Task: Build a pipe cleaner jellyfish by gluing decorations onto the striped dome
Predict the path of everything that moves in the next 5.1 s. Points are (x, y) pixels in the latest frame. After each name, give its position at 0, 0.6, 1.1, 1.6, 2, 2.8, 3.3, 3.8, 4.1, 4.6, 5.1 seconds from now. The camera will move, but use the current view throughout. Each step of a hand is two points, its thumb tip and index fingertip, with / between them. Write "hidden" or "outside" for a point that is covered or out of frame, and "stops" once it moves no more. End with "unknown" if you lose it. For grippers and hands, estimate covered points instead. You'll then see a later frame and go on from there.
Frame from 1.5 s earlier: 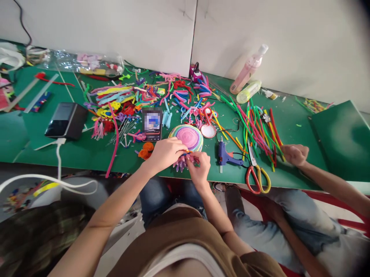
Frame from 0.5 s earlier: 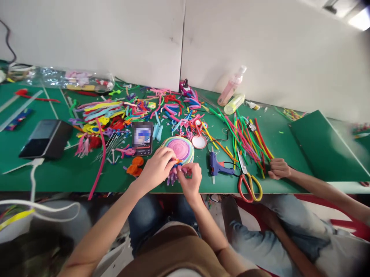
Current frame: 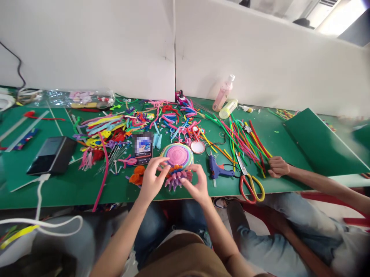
blue hot glue gun: (215, 170) (215, 170) (215, 170) (215, 170) (215, 170) (215, 170) (215, 168) (217, 170) (209, 171) (225, 177) (227, 176)
left hand: (168, 165)/(169, 162) (171, 172)/(173, 171) (173, 174)/(174, 173) (174, 174)/(176, 173) (173, 171)/(175, 172) (172, 172)/(174, 170) (177, 180)/(177, 175) (174, 170)/(176, 171) (175, 168)/(175, 168) (206, 177)/(209, 174) (209, 176)/(213, 175)
right hand: (183, 175)/(186, 170) (180, 178)/(178, 171) (179, 181)/(176, 180) (181, 184)/(177, 185) (180, 182)/(176, 183) (192, 179)/(190, 175) (223, 173)/(216, 164) (214, 175)/(216, 172) (206, 177)/(210, 174) (220, 181)/(223, 179) (222, 178)/(224, 179)

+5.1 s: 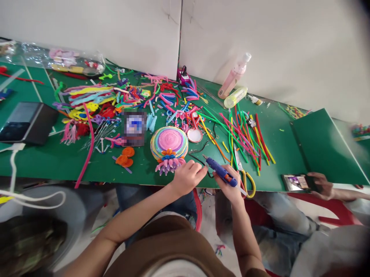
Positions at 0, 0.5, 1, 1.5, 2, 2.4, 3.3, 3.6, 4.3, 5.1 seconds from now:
blue hot glue gun: (221, 172) (261, 183) (208, 178) (194, 169) (192, 169) (193, 170) (214, 170) stops
left hand: (202, 169)/(206, 168) (212, 175)/(211, 176) (173, 171)/(176, 169) (164, 154)/(165, 154) (163, 152)/(165, 153) (163, 151)/(164, 153) (165, 154)/(167, 155) (164, 157)/(168, 157) (165, 156)/(172, 157) (167, 157)/(172, 158)
right hand: (215, 173)/(217, 173) (246, 174)/(241, 172) (204, 180)/(203, 175) (192, 174)/(193, 170) (190, 173)/(192, 169) (190, 173)/(193, 171) (217, 175)/(213, 164) (221, 180)/(214, 161) (170, 173)/(169, 168) (166, 171)/(168, 162)

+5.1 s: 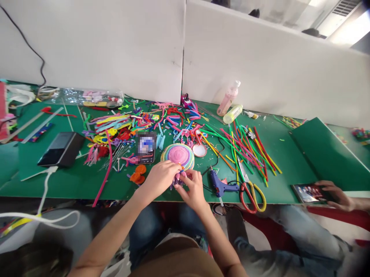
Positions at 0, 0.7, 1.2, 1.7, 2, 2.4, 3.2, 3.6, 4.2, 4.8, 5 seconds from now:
left hand: (175, 172)/(180, 173) (175, 164)/(178, 160) (178, 166)/(181, 170) (178, 168)/(181, 170) (162, 165)/(167, 162) unknown
right hand: (175, 186)/(177, 177) (178, 187)/(179, 178) (178, 186)/(178, 176) (178, 185)/(177, 176) (187, 190)/(183, 188) (189, 189)/(186, 189) (189, 190)/(186, 187) (190, 189)/(187, 187) (189, 189)/(186, 187) (186, 189)/(184, 188) (186, 190)/(183, 189)

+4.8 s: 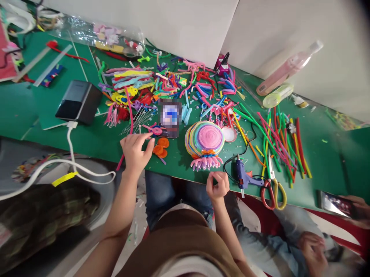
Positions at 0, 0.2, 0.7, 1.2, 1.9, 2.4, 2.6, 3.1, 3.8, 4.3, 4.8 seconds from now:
blue and pink pipe cleaner eye-shaped decoration: (156, 131) (156, 131) (156, 131) (156, 131) (156, 131) (156, 131) (156, 131) (144, 129) (145, 128) (136, 113) (149, 125)
left hand: (153, 139)/(153, 135) (150, 140)/(152, 135) (156, 125)/(161, 118) (157, 128)/(160, 120) (158, 126)/(159, 120) (149, 129)/(156, 122) (137, 130)/(146, 123) (146, 131)/(145, 128) (145, 128)/(146, 129) (127, 110)/(134, 113) (149, 124)/(150, 123)

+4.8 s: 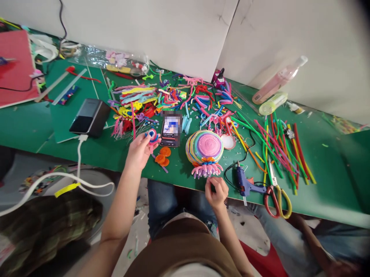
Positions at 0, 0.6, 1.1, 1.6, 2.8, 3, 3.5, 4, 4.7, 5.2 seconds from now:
scissors with red and yellow handles: (275, 189) (275, 189) (275, 189) (275, 189) (275, 189) (273, 186) (289, 195) (262, 188) (249, 184) hidden
blue and pink pipe cleaner eye-shaped decoration: (153, 136) (164, 145) (209, 148) (212, 152) (180, 149) (173, 158) (173, 156) (200, 157) (209, 158) (214, 162)
left hand: (153, 135)/(153, 134) (166, 146)/(163, 136) (212, 150)/(214, 144) (215, 155)/(218, 151) (185, 151)/(173, 145) (176, 159)/(170, 154) (175, 158)/(173, 153) (201, 156)/(200, 155) (210, 156)/(209, 157) (218, 162)/(215, 162)
right hand: (209, 181)/(207, 180) (209, 181)/(207, 181) (209, 183)/(206, 181) (208, 183)/(206, 181) (275, 201)/(280, 197) (272, 200)/(278, 196) (283, 201)/(280, 191) (270, 214)/(253, 177) (247, 208)/(238, 175) unknown

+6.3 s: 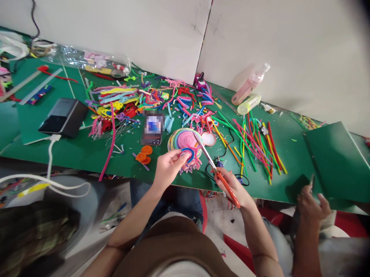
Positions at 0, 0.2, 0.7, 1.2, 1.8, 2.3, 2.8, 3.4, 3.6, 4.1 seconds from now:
blue hot glue gun: (220, 171) (220, 171) (220, 171) (220, 171) (220, 171) (218, 172) (232, 156) (244, 170) (229, 179) (209, 180)
scissors with red and yellow handles: (217, 172) (219, 173) (221, 175) (221, 174) (253, 160) (248, 156) stops
blue and pink pipe cleaner eye-shaped decoration: (187, 155) (189, 153) (190, 158) (194, 154) (177, 139) (168, 154) (171, 149) (192, 160) (184, 159) (180, 159)
left hand: (191, 154)/(190, 155) (193, 153)/(191, 153) (192, 157)/(192, 157) (196, 153)/(194, 153) (182, 140)/(179, 136) (170, 154)/(167, 150) (171, 148)/(170, 147) (194, 162)/(189, 160) (188, 159)/(184, 156) (183, 159)/(180, 156)
right hand: (215, 180)/(211, 174) (215, 180)/(214, 179) (228, 203)/(212, 166) (215, 176)/(217, 177) (252, 162)/(254, 158) (234, 182)/(226, 170) (232, 167)/(233, 166) (231, 171)/(234, 175) (220, 175)/(227, 182) (206, 177)/(212, 185)

